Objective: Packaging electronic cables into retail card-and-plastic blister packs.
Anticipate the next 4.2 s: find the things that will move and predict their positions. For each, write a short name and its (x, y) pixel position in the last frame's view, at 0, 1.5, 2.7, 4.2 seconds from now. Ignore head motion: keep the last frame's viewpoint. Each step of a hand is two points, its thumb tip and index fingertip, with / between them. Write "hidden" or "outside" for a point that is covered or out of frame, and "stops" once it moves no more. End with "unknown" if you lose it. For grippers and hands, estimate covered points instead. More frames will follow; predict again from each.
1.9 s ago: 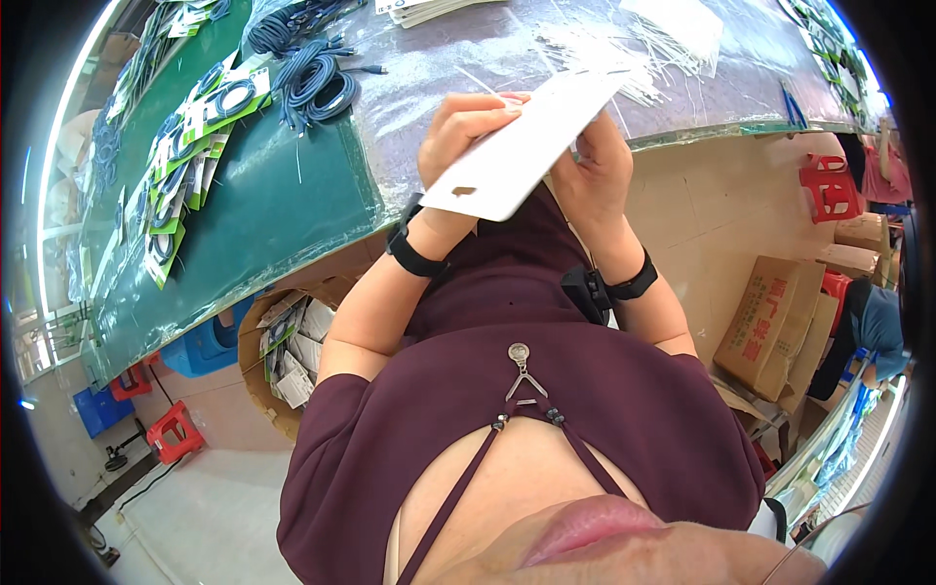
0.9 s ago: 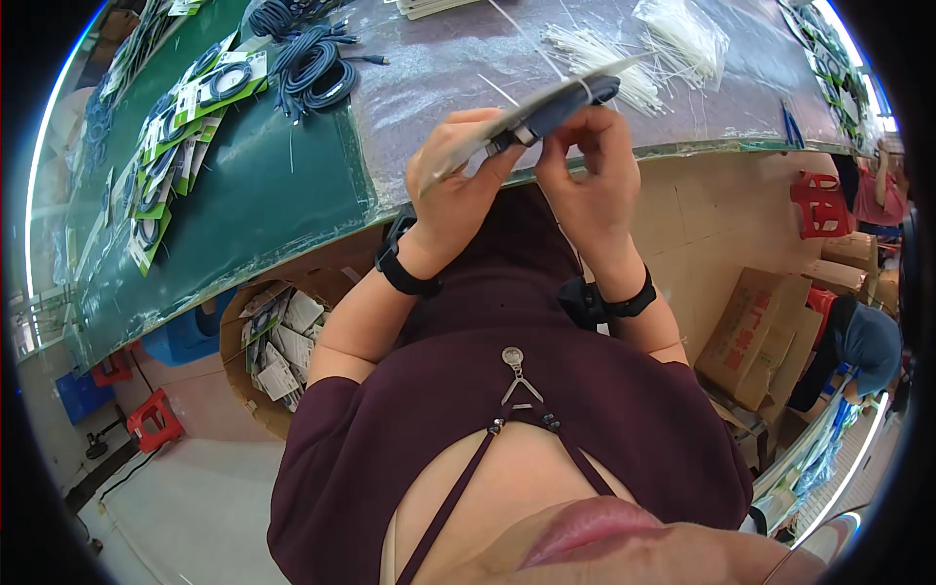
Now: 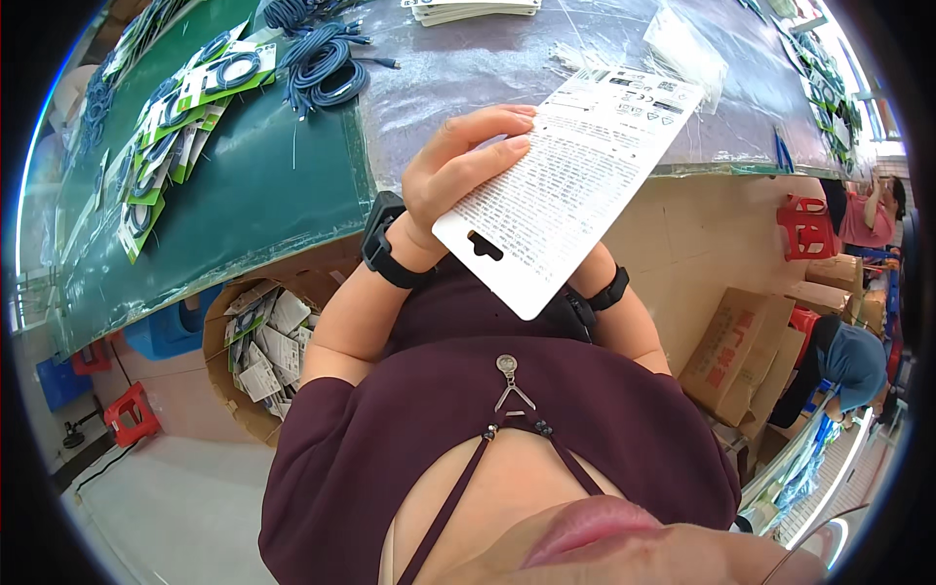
green and white retail card with coiled blue cable: (570, 187) (544, 169) (475, 90) (464, 95)
white zip tie: hidden (590, 193) (520, 111) (502, 115)
left hand: (530, 175)/(529, 141) (517, 176)/(520, 149) (479, 133)/(467, 101) (480, 131)/(458, 97)
right hand: (528, 176)/(526, 158) (549, 176)/(541, 156) (525, 129)/(514, 116) (532, 139)/(527, 124)

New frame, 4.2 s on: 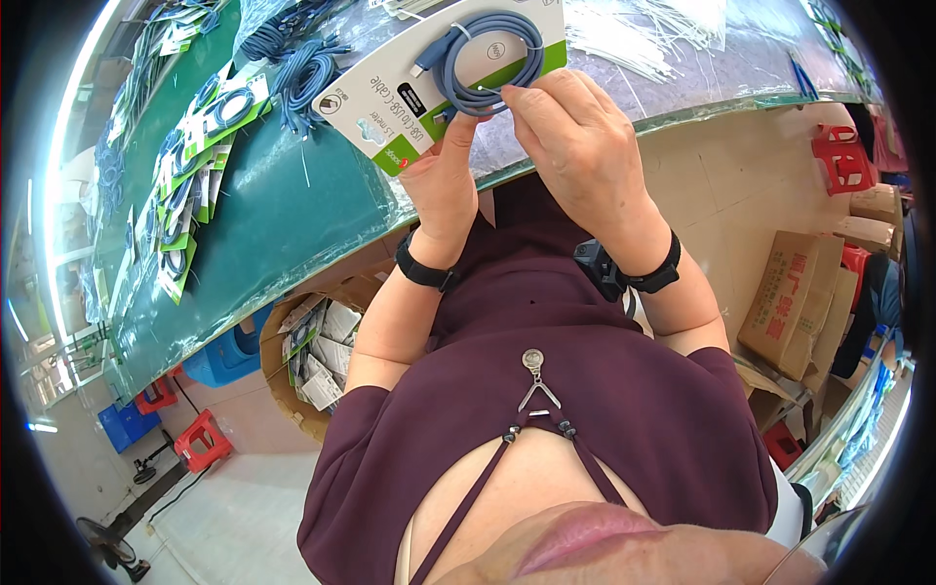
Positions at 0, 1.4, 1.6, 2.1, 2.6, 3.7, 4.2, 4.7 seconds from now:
green and white retail card with coiled blue cable: (446, 79) (502, 60) (511, 61) (494, 64) (498, 69) (473, 54) (464, 43) (495, 44)
white zip tie: (490, 91) (518, 107) (526, 104) (520, 96) hidden hidden (469, 77) (474, 71)
left hand: (474, 112)/(443, 83) (479, 107)/(489, 86) (487, 107)/(497, 87) (501, 103)/(503, 85) (518, 101)/(510, 82) (484, 87)/(474, 62) (448, 67)/(479, 44) (455, 60)/(473, 41)
right hand: (529, 109)/(517, 94) (539, 88)/(534, 67) (542, 82)/(538, 57) (559, 77)/(566, 57) (555, 81)/(566, 69) (562, 69)/(570, 31) (493, 97)/(535, 24) (530, 67)/(551, 27)

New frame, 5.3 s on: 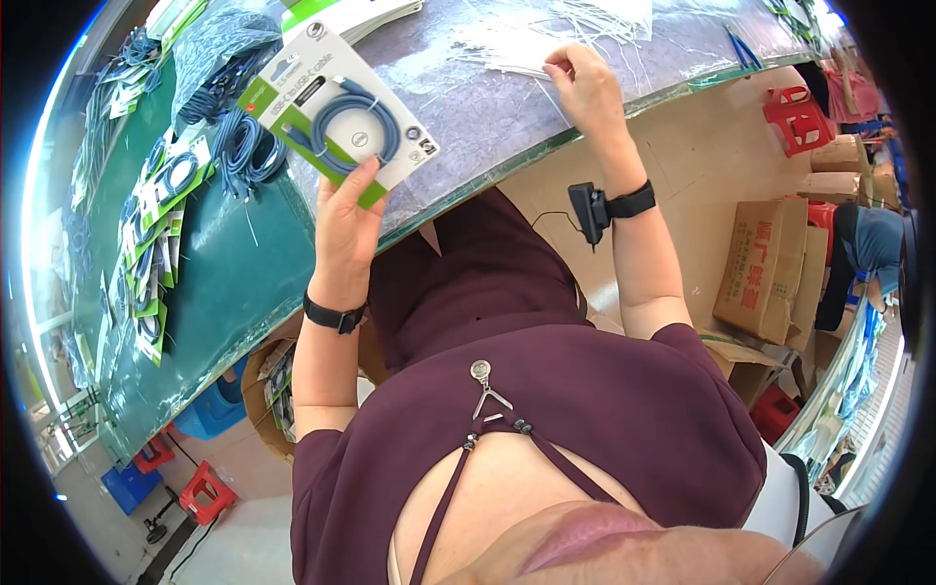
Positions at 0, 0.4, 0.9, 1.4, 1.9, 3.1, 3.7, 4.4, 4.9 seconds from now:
green and white retail card with coiled blue cable: (339, 117) (372, 110) (393, 89) (388, 81) (368, 80) (391, 83) (361, 81) (439, 104) (502, 159)
white zip tie: (320, 152) (353, 144) (366, 114) (365, 109) hidden hidden (347, 105) (339, 83) (369, 112)
white zip tie: hidden hidden (529, 55) (508, 35) (390, 115) hidden (422, 115) hidden hidden
left hand: (371, 159)/(362, 133) (399, 156)/(389, 127) (401, 123)/(406, 99) (396, 114)/(406, 93) (365, 115)/(375, 111) (376, 111)/(410, 96) (397, 111)/(386, 83) (394, 117)/(375, 103) (412, 140)/(397, 116)
right hand: (538, 68)/(546, 64) (540, 59)/(546, 52) (520, 44)/(512, 29) (523, 41)/(516, 30) (421, 110)/(419, 100) (433, 104)/(424, 89) (460, 112)/(444, 100) (459, 126)/(440, 122) (512, 116)/(486, 90)

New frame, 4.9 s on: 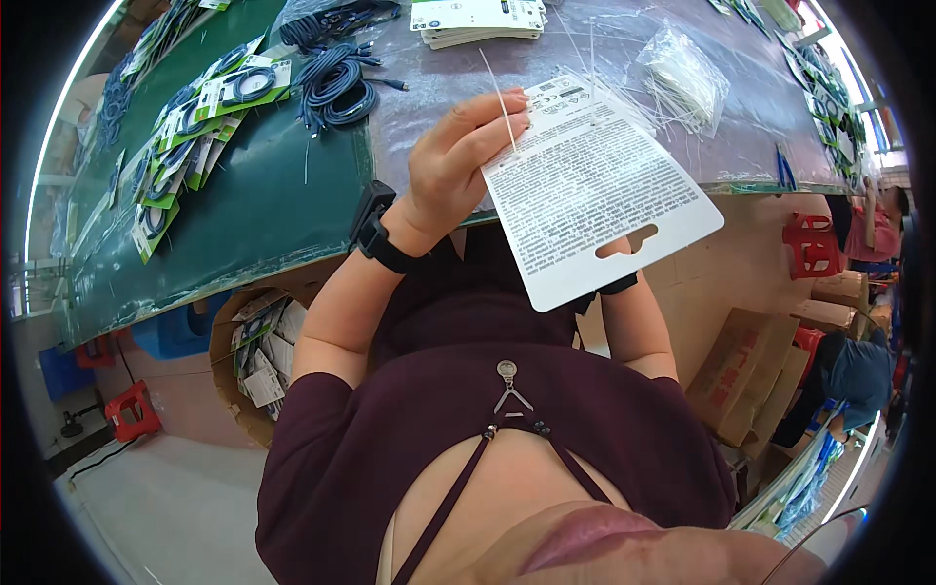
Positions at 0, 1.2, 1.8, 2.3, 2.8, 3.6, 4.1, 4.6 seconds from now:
green and white retail card with coiled blue cable: (592, 190) hidden (592, 227) (600, 231) (476, 63) (477, 125) hidden hidden
white zip tie: (500, 105) hidden (491, 125) (505, 123) (457, 93) hidden hidden hidden

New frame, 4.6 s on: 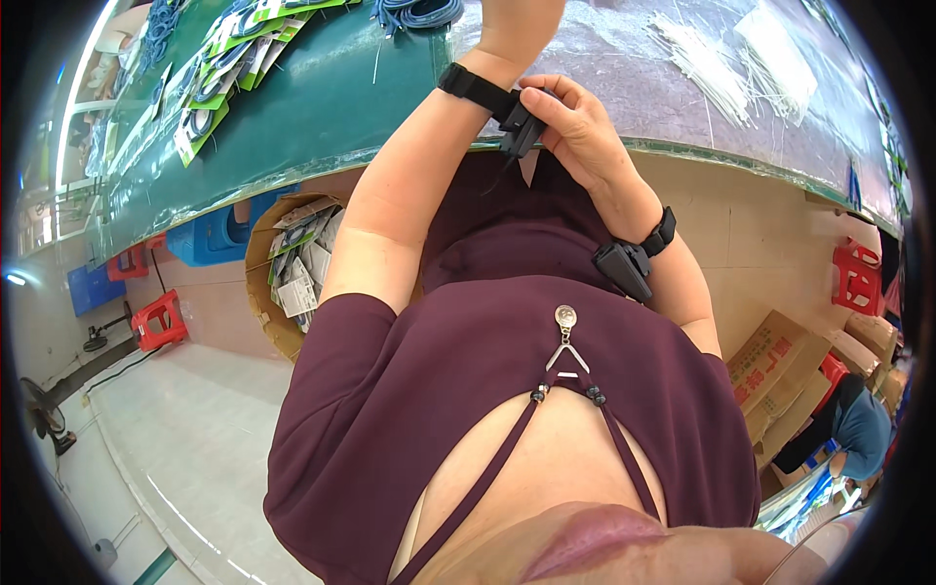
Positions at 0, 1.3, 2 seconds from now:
left hand: outside outside (577, 8)/outside
right hand: (524, 95)/(514, 81) (612, 68)/(600, 48) (623, 7)/outside

